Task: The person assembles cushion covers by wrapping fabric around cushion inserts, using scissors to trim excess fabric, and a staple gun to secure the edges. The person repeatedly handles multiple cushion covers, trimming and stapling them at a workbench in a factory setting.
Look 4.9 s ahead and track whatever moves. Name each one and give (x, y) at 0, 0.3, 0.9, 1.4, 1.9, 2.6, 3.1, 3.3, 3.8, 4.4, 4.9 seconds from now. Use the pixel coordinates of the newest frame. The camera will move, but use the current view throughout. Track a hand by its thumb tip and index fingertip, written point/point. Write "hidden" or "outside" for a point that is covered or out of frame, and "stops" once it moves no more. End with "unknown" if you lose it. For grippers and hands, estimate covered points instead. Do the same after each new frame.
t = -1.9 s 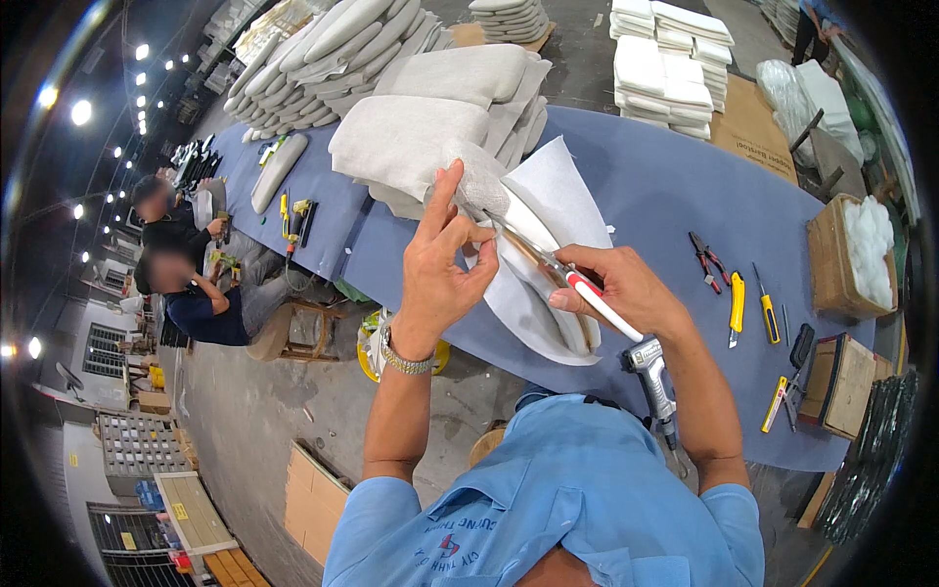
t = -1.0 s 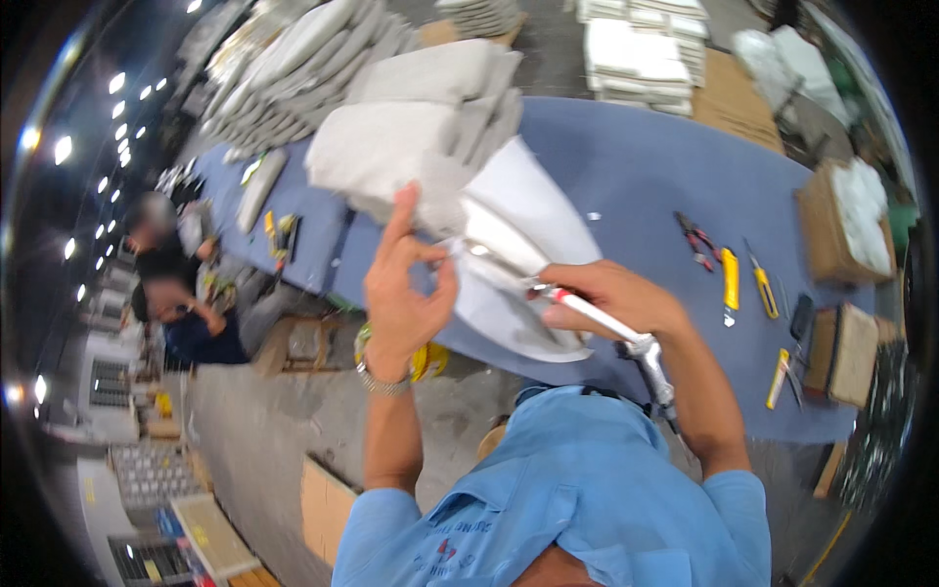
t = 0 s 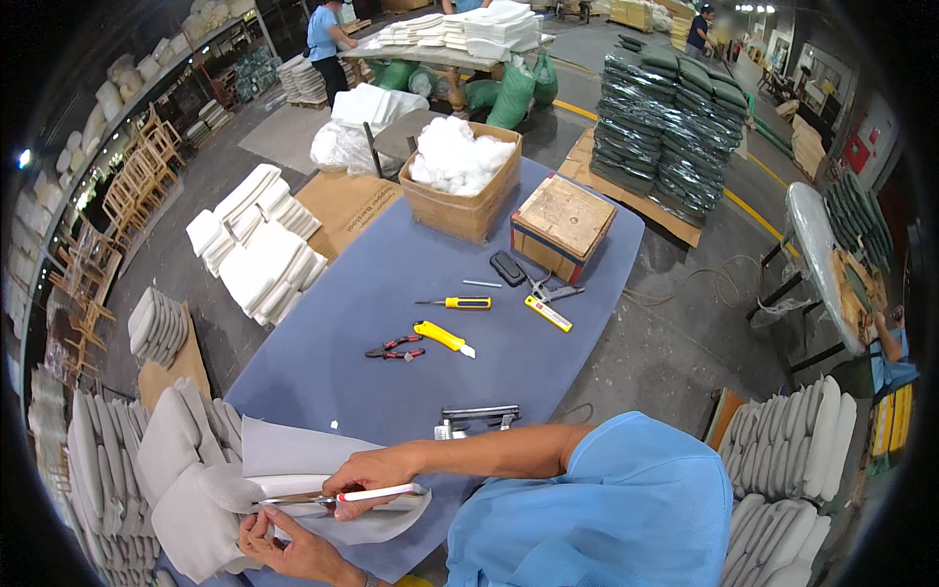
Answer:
red and white handled scissors: (332, 499) (344, 491) (363, 486) (350, 510) (327, 511) (304, 535) (296, 527) (297, 527) (302, 526) (317, 523) (309, 536)
grey cushion with white lining: (301, 484) (308, 472) (311, 460) (288, 471) (271, 473) (255, 505) (255, 509) (257, 510) (261, 514) stops
left hand: (268, 507)/(262, 513) (278, 496)/(274, 503) (293, 475)/(287, 479) (283, 489)/(274, 489) (263, 482)/(256, 479) (236, 514)/(236, 516) (242, 524)/(237, 526) (247, 525)/(241, 524) (261, 530)/(259, 531) (265, 527)/(260, 527) (254, 530)/(251, 534)
right hand: (340, 519)/(346, 511) (351, 511)/(350, 501) (357, 507)/(361, 498) (343, 531)/(339, 510) (318, 529)/(320, 505) (298, 556)/(303, 538) (291, 543)/(299, 537) (293, 544)/(299, 536) (301, 548)/(304, 534) (315, 551)/(316, 530) (304, 558)/(315, 543)

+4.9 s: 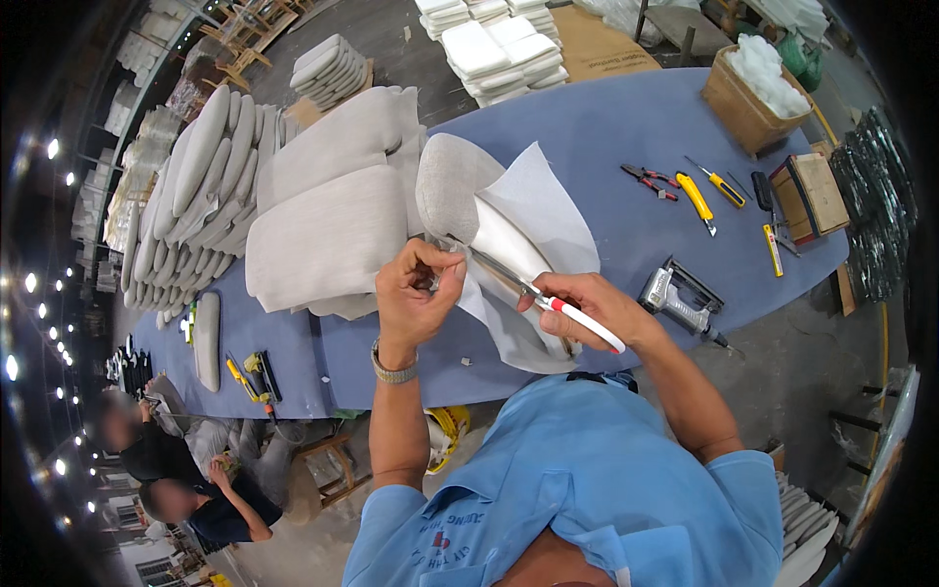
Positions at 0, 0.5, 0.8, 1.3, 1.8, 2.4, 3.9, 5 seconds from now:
red and white handled scissors: (543, 298) (542, 297) (546, 300) (548, 294) (553, 281) (551, 289) (582, 277) (578, 198)
grey cushion with white lining: (502, 242) (503, 243) (506, 239) (512, 235) (525, 228) (524, 236) (548, 213) (564, 228)
left hand: (459, 262)/(452, 265) (458, 265)/(449, 266) (455, 260)/(444, 256) (464, 261)/(453, 257) (482, 242)/(471, 241) (479, 253)/(469, 251) (542, 238)/(533, 232) (541, 244)/(533, 241)
right hand: (532, 322)/(526, 312) (534, 324)/(527, 308) (537, 329)/(531, 309) (536, 320)/(529, 302) (535, 305)/(529, 284) (525, 316)/(533, 290) (550, 297)/(575, 260) (567, 221)/(582, 191)

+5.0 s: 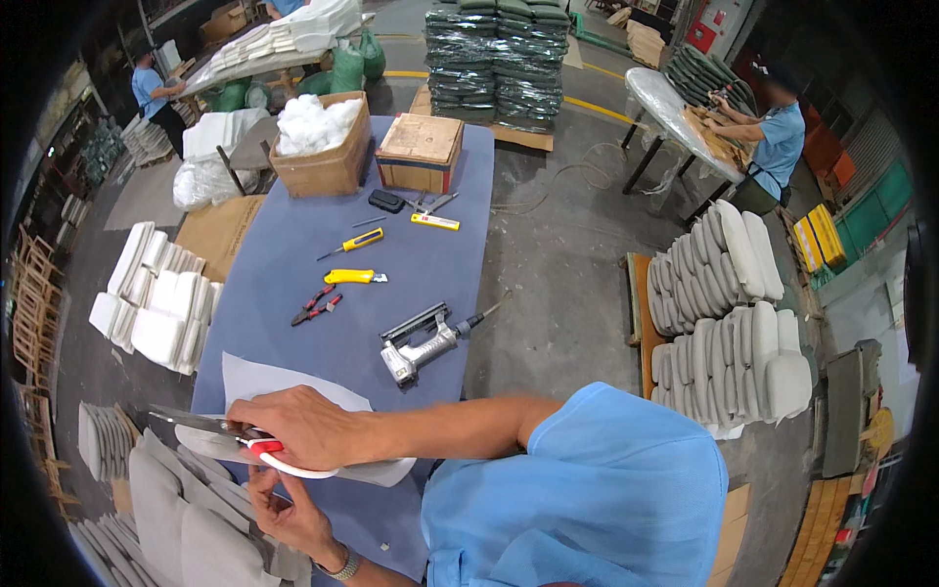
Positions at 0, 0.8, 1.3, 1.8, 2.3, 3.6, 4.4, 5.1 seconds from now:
red and white handled scissors: (246, 437) (328, 357) (388, 346) (413, 337) (363, 418) (345, 424) (374, 345) (359, 336)
grey cushion with white lining: (293, 429) (296, 460) (284, 413) (275, 402) (293, 437) stops
small fabric scrap: hidden hidden hidden hidden hidden (463, 584) outside hidden
left hand: (280, 470)/(275, 474) (252, 515)/(256, 516) (197, 406)/(204, 417) (188, 410)/(192, 409) (373, 442)/(357, 421) (458, 586)/(453, 586) outside (382, 547)/(378, 547)
right hand: (257, 457)/(243, 430) (336, 381)/(323, 371) (391, 368)/(380, 356) (409, 359)/(399, 348) (373, 437)/(363, 422) (363, 419)/(350, 406) (387, 346)/(374, 328) (313, 399)/(319, 384)

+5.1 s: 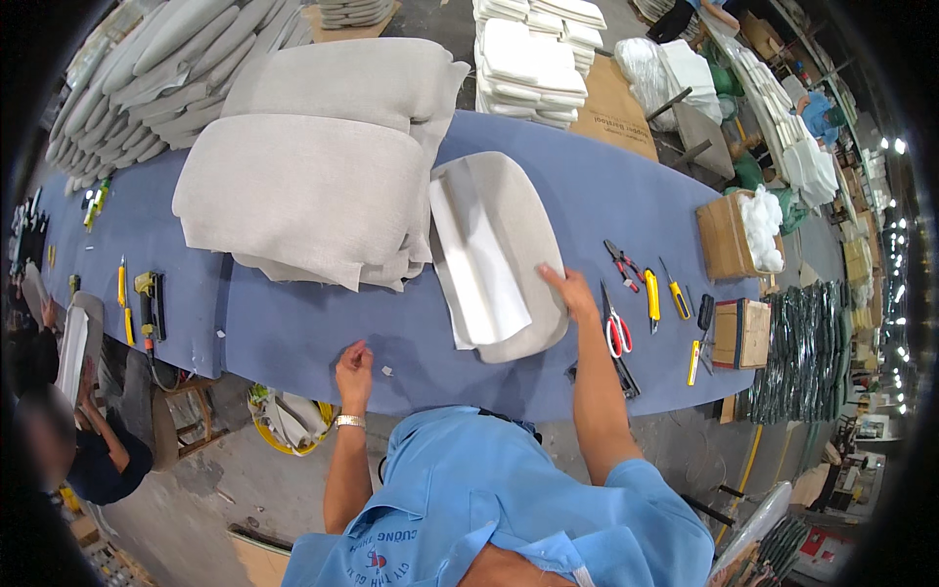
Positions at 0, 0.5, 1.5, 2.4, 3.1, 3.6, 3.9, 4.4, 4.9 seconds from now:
grey cushion with white lining: (496, 257) (540, 292) (565, 323) (514, 306) (552, 299) (544, 298) (546, 307) (537, 330) (535, 350)
left hand: (368, 350)/(363, 342) (424, 308)/(423, 288) (441, 272)/(455, 270) (457, 397)/(447, 379) outside unknown
right hand: (539, 271)/(546, 269) (580, 355)/(590, 325) (590, 229)/(574, 226) (590, 192)/(586, 187) (511, 311)/(514, 278) (509, 310)/(511, 279) (511, 312)/(508, 283) (519, 343)/(513, 315) (531, 392)/(532, 383)

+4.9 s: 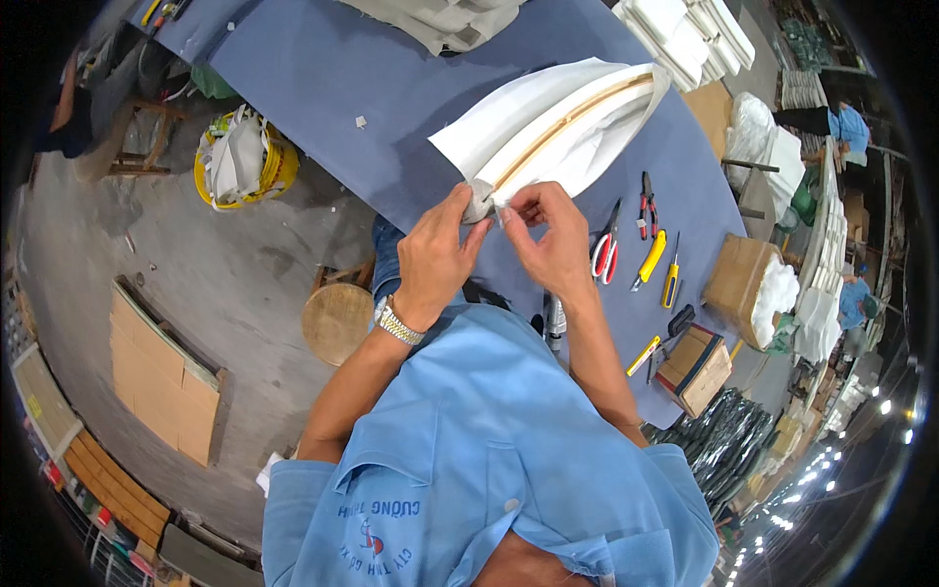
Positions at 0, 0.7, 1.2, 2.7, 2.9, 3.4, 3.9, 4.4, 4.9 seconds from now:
grey cushion with white lining: (558, 135) (563, 156) (557, 143) (560, 148) (558, 151) (557, 144) (562, 144) (562, 142) (553, 137)
silver pneumatic staple gun: (553, 316) (553, 316) (553, 316) (593, 297) (610, 294) (541, 259) (532, 260) (499, 271) (474, 246)
left hand: (486, 223)/(466, 189) (498, 247)/(482, 206) (484, 232)/(479, 192) (478, 230)/(480, 187) (479, 231)/(480, 189) (475, 228)/(477, 182) (475, 231)/(479, 187) (446, 251)/(465, 197) (431, 224)/(442, 188)
right hand: (505, 210)/(513, 202) (503, 211)/(515, 217) (501, 198)/(503, 203) (578, 300)/(593, 275) (579, 308)/(592, 267) (523, 269)/(536, 220) (518, 271)/(528, 215) (497, 297)/(511, 225) (490, 275)/(496, 215)

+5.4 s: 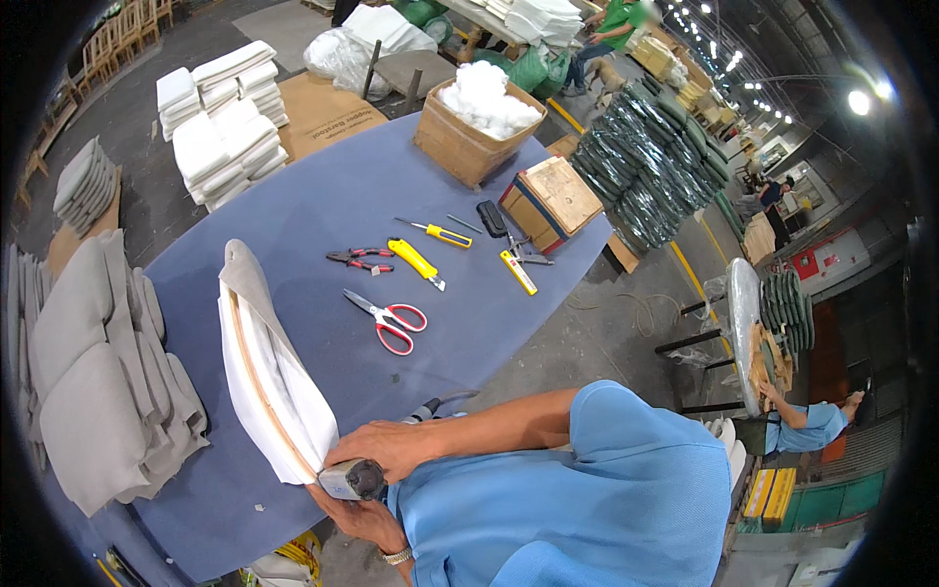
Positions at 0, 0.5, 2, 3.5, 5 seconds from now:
grey cushion with white lining: (271, 370) (271, 372) (271, 390) (276, 400) (265, 393)
silver pneumatic staple gun: (354, 478) (352, 479) (361, 455) (366, 466) (358, 472)
right hand: (376, 483)/(332, 470) (376, 482)/(328, 471) (375, 464)/(328, 450) (381, 478)/(331, 459) (372, 480)/(326, 464)

